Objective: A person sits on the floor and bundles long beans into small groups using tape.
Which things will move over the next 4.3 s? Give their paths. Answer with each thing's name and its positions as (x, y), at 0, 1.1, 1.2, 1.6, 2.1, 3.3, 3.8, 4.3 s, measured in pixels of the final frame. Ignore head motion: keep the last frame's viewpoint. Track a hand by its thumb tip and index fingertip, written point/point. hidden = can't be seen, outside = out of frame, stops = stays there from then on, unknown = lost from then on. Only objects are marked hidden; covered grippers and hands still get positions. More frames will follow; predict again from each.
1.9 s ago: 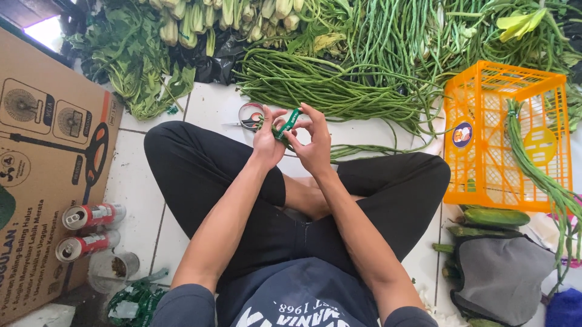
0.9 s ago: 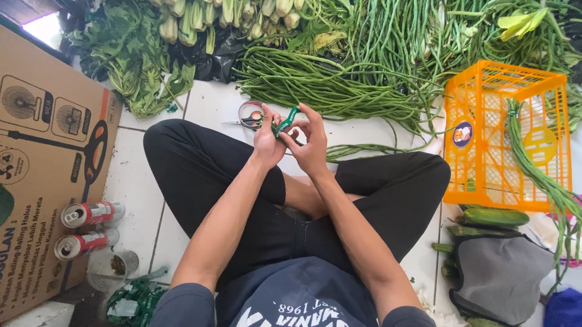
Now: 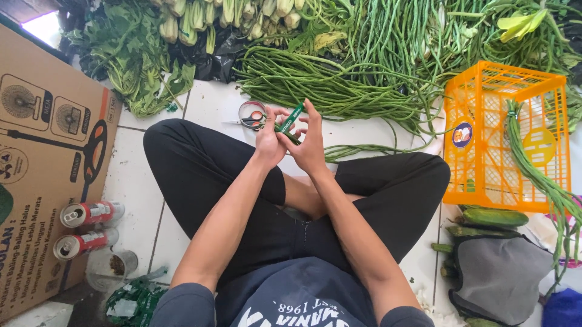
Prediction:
bundle of long beans: (329, 153) (336, 152) (336, 152) (344, 151) (344, 151) (344, 151) (343, 152) (340, 154)
strip of green tape: (292, 118) (297, 122) (297, 123) (304, 119) (306, 120) (308, 120) (307, 118) hidden
left hand: (263, 106)/(285, 113) (279, 112)/(296, 132) (285, 113)/(297, 130) (303, 123)/(302, 128) (302, 124)/(300, 127) (305, 125)/(300, 127) (304, 125)/(300, 128) (303, 130)/(302, 133)
right hand: (277, 134)/(307, 101) (286, 137)/(305, 154) (289, 135)/(307, 153) (309, 122)/(316, 150) (305, 126)/(314, 148) (309, 126)/(304, 135) (306, 127)/(310, 139) (297, 137)/(303, 143)

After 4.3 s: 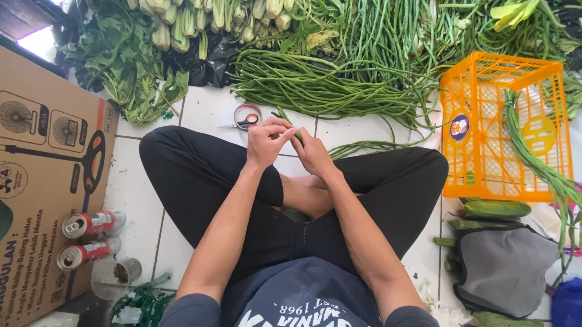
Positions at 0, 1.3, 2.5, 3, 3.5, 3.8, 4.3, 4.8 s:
bundle of long beans: (333, 153) (330, 153) (336, 154) (335, 155) (304, 142) (367, 95) (574, 176) outside
strip of green tape: hidden hidden (300, 132) (301, 129) (253, 102) hidden hidden hidden
left hand: (295, 130)/(293, 134) (293, 124)/(291, 131) (304, 135)/(308, 134) (302, 130)/(310, 127) (253, 103)/(261, 98) (280, 110)/(290, 98) (319, 135)/(322, 128) (322, 152)/(327, 145)
right hand: (289, 137)/(296, 143) (285, 147)/(292, 147) (303, 138)/(304, 149) (302, 138)/(300, 149) (291, 151)/(297, 155) (345, 121)/(335, 130) outside unknown

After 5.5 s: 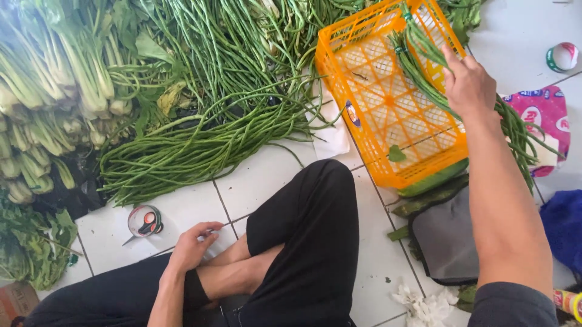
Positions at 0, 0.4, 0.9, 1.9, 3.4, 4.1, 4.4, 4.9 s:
bundle of long beans: (473, 91) (471, 104) (471, 107) (413, 111) stops
bundle of long beans: hidden hidden hidden hidden (175, 183) (161, 184) (150, 200) (153, 202)
left hand: (215, 237)/(221, 228) (218, 237)/(222, 226) (218, 239)/(223, 226) (174, 222)/(171, 214) (139, 206)/(141, 194) (128, 206)/(129, 195) (126, 210)/(117, 198) (129, 207)/(125, 197)
right hand: (448, 70)/(443, 49) (432, 78)/(435, 61) (431, 93)/(426, 83) (232, 188)/(223, 180) (162, 195)/(154, 182) (151, 190)/(148, 183) (150, 208)/(146, 198) (146, 217)/(148, 204)

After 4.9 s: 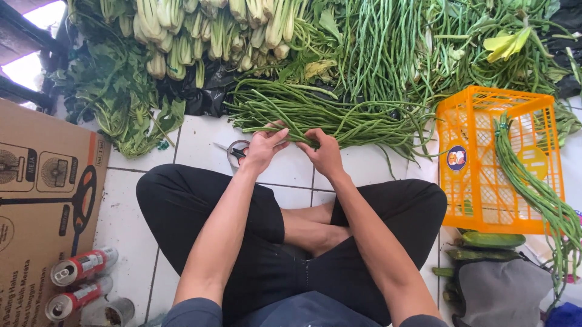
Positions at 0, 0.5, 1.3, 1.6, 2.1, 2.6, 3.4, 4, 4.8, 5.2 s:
bundle of long beans: (307, 138) (307, 137) (305, 139) (306, 141) (305, 139) (308, 136) (314, 135) (323, 120) (317, 89) (253, 61)
left hand: (286, 132)/(285, 122) (286, 132)/(283, 125) (283, 127)/(285, 125) (277, 126)/(280, 128) (275, 123)/(278, 126) (281, 130)/(281, 115) (293, 128)/(297, 126) (291, 104)/(300, 106) (246, 57)/(259, 57) (152, 35)/(167, 29)
right hand: (298, 146)/(305, 137) (302, 138)/(301, 130) (297, 143)/(296, 139) (314, 121)/(313, 104) (318, 109)/(323, 107) (314, 137)/(313, 131) (312, 134)/(313, 125) (326, 131)/(328, 111) (369, 122)/(392, 99) (368, 118)/(398, 96)

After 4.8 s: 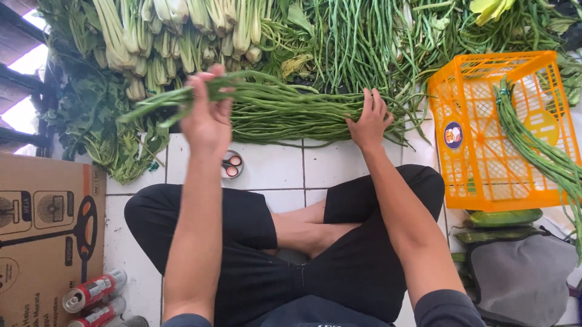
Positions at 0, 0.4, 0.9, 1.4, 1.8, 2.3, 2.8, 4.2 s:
bundle of long beans: (271, 98) (189, 85) (248, 117) (317, 137) (325, 172) (330, 176) (328, 181) (332, 186)
left hand: (190, 80)/(205, 77) (73, 82)/(92, 71) (172, 115)/(191, 100) (208, 121)/(224, 119) (270, 141)/(279, 142) (276, 150)/(282, 145) (273, 157)/(279, 155) (281, 168)/(280, 159)
right hand: (348, 117)/(366, 90) (345, 113)/(372, 86) (255, 152)/(269, 104) (381, 138)/(378, 118) (358, 171)/(363, 146) (284, 172)/(285, 160) (281, 182)/(283, 170) (288, 176)/(287, 174)

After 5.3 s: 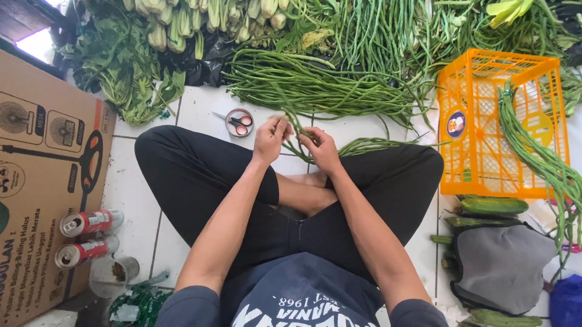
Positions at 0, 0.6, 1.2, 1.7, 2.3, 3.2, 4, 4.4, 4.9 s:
bundle of long beans: (340, 152) (336, 154) (336, 153) (338, 149) (333, 150) (308, 159) (314, 142) (312, 138) (310, 139)
left hand: (285, 116)/(292, 130) (291, 128)/(297, 125) (292, 128)/(299, 122) (277, 114)/(277, 102) (276, 112)/(276, 104) (275, 110)/(273, 106) (239, 109)/(243, 113) stops
right hand: (300, 137)/(299, 131) (288, 141)/(296, 124) (291, 140)/(295, 129) (300, 134)/(299, 129) (295, 138)/(295, 131) (297, 125)/(295, 120) (247, 115)/(247, 114) (243, 107)/(239, 107) (239, 104)/(243, 103)

